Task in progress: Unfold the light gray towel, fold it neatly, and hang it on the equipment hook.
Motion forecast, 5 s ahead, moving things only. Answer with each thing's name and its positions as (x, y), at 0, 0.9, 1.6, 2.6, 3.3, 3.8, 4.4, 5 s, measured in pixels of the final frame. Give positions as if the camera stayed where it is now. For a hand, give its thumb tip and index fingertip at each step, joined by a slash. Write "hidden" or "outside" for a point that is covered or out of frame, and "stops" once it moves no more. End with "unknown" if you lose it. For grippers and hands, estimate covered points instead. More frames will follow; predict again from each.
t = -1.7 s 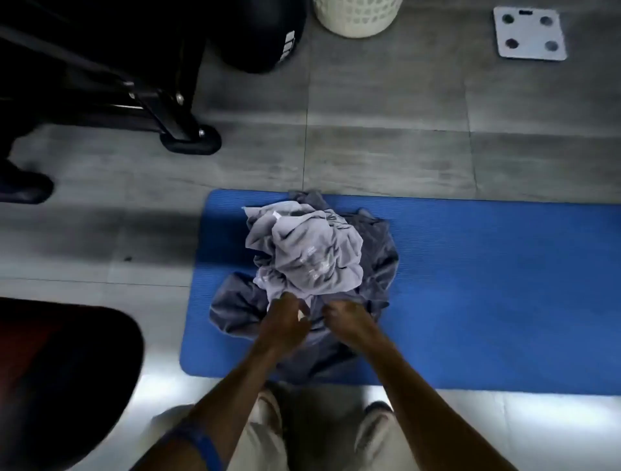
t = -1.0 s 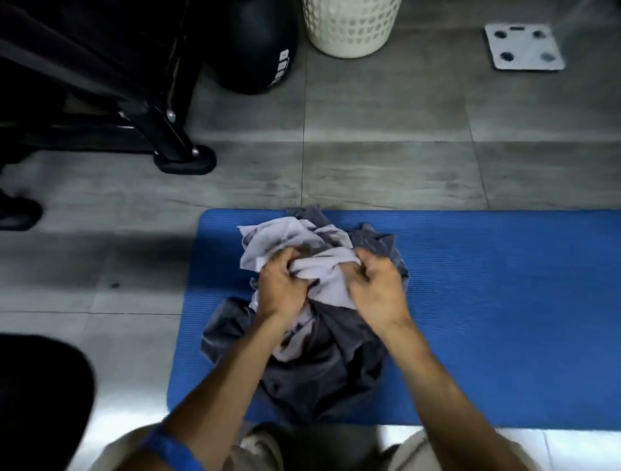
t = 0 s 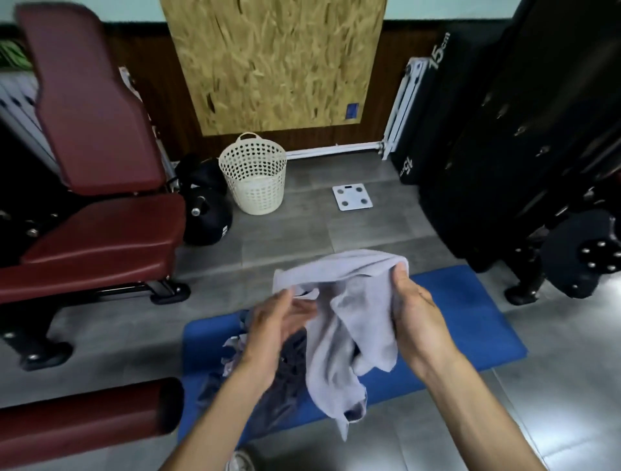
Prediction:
light gray towel: (349, 325) (610, 331) (615, 258) (546, 277) (563, 262) (541, 250) (551, 261) (523, 285)
left hand: (300, 290)/(310, 301) (570, 305)/(572, 304) (552, 293)/(550, 288) (481, 289)/(492, 291) (592, 221)/(570, 227) (576, 202)/(554, 219) (619, 193)/(593, 210) (457, 309)/(445, 311)
right hand: (395, 261)/(363, 282) outside/(620, 284) outside (605, 264)/(611, 270) (542, 248)/(544, 246) (546, 249)/(534, 236) (534, 264)/(533, 266) (597, 266)/(586, 264)

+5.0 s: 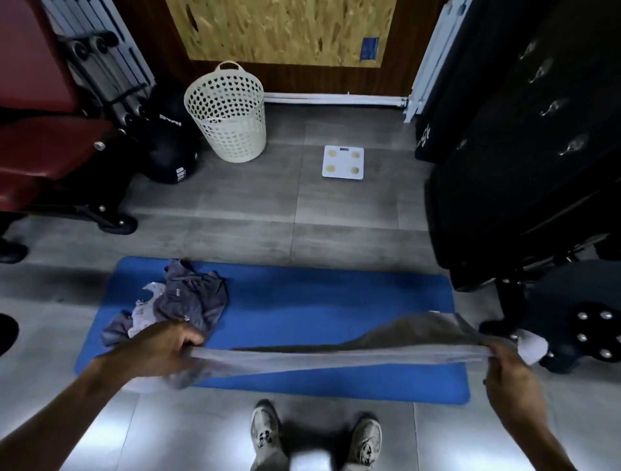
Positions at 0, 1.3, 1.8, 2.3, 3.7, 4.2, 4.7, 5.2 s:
light gray towel: (340, 355) hidden (323, 340) (338, 339) (332, 340) (332, 340) (304, 344) (303, 342)

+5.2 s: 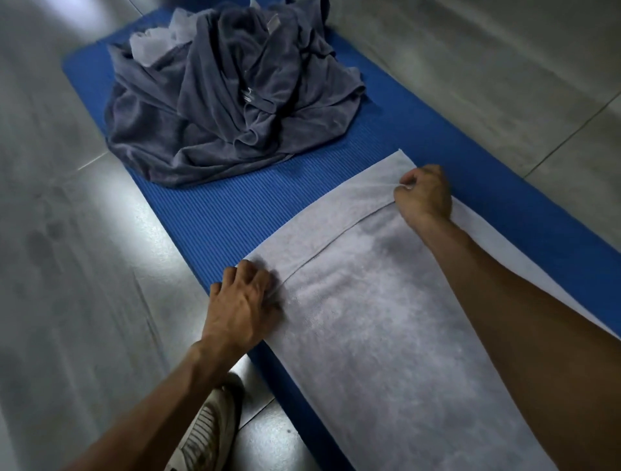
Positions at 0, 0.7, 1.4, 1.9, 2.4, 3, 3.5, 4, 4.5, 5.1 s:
light gray towel: (446, 374) (444, 379) outside outside outside outside (507, 402) (497, 399) (530, 425) (545, 453)
left hand: (278, 308)/(267, 284) (274, 271)/(259, 268) outside unknown
right hand: (402, 189)/(401, 184) (395, 187)/(395, 173) (577, 397)/(579, 391) outside outside (510, 320)/(510, 330) (450, 288)/(448, 276) outside/(580, 460) outside outside

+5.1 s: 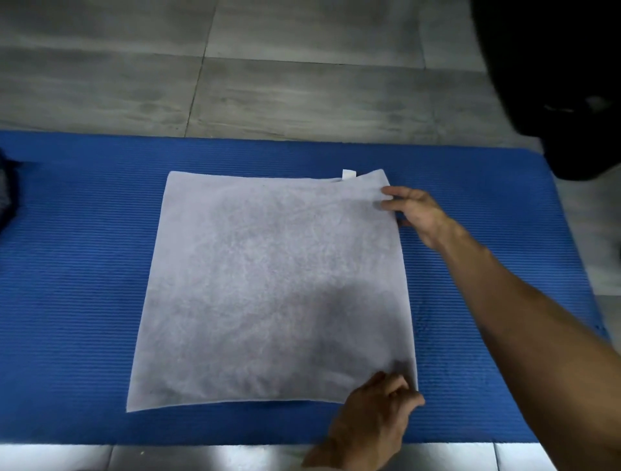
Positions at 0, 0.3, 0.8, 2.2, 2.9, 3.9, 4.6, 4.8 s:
light gray towel: (277, 286) (279, 284) (278, 283) (281, 283) (279, 331) (284, 317) (285, 341) (286, 341)
left hand: (408, 419)/(424, 406) (394, 386)/(399, 371) (239, 315)/(247, 290) (172, 355)/(142, 334) (102, 469)/(109, 466) (203, 380)/(194, 369) (168, 313)/(163, 308) (165, 314)/(166, 301)
right hand: (376, 205)/(379, 190) (377, 210)/(387, 189) (323, 267)/(329, 236) (359, 336)/(387, 312) (411, 434)/(406, 421) (382, 391)/(380, 379) (397, 323)/(411, 323) (396, 323)/(391, 302)

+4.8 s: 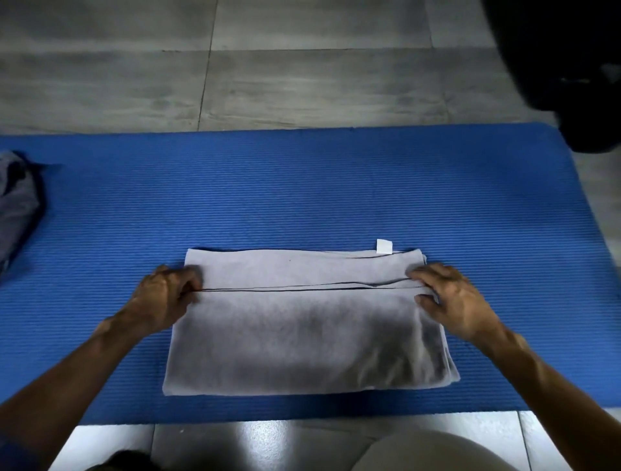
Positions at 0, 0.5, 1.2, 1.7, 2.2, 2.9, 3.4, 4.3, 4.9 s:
light gray towel: (310, 322) (312, 303) (316, 302) (364, 306) (378, 304) (383, 302) (403, 357) (346, 326) (306, 217)
left hand: (193, 302)/(194, 289) (182, 250)/(191, 249) (215, 325)/(197, 317) (342, 327)/(348, 314) (298, 345)/(310, 339) (348, 344)/(338, 351) (363, 369)/(364, 294) (298, 339)/(277, 302) (205, 233)/(202, 206)
right hand: (418, 301)/(411, 281) (425, 255)/(429, 257) (344, 322)/(339, 305) (395, 291)/(395, 252) (443, 303)/(425, 274) (338, 382)/(344, 328) (410, 333)/(405, 328) (327, 291)/(327, 260) (331, 203)/(341, 181)

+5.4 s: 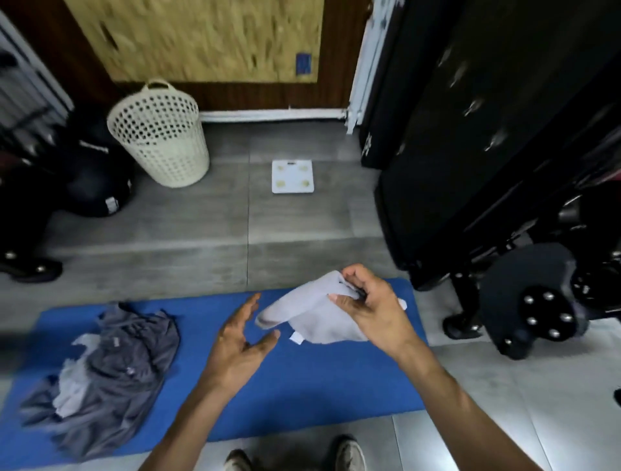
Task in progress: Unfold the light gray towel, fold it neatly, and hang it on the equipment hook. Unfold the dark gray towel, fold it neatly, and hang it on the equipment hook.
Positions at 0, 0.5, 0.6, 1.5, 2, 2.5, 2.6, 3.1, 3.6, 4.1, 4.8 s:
light gray towel: (325, 311) (333, 292) (354, 270) outside outside outside outside outside outside outside hidden
left hand: (279, 333)/(261, 294) (264, 273)/(252, 175) (282, 240)/(275, 146) outside outside outside outside outside outside outside (352, 155)/(368, 169)
right hand: (333, 296)/(340, 289) (358, 237)/(381, 229) (380, 201)/(400, 194) outside outside outside outside outside outside outside (288, 153)/(297, 165)

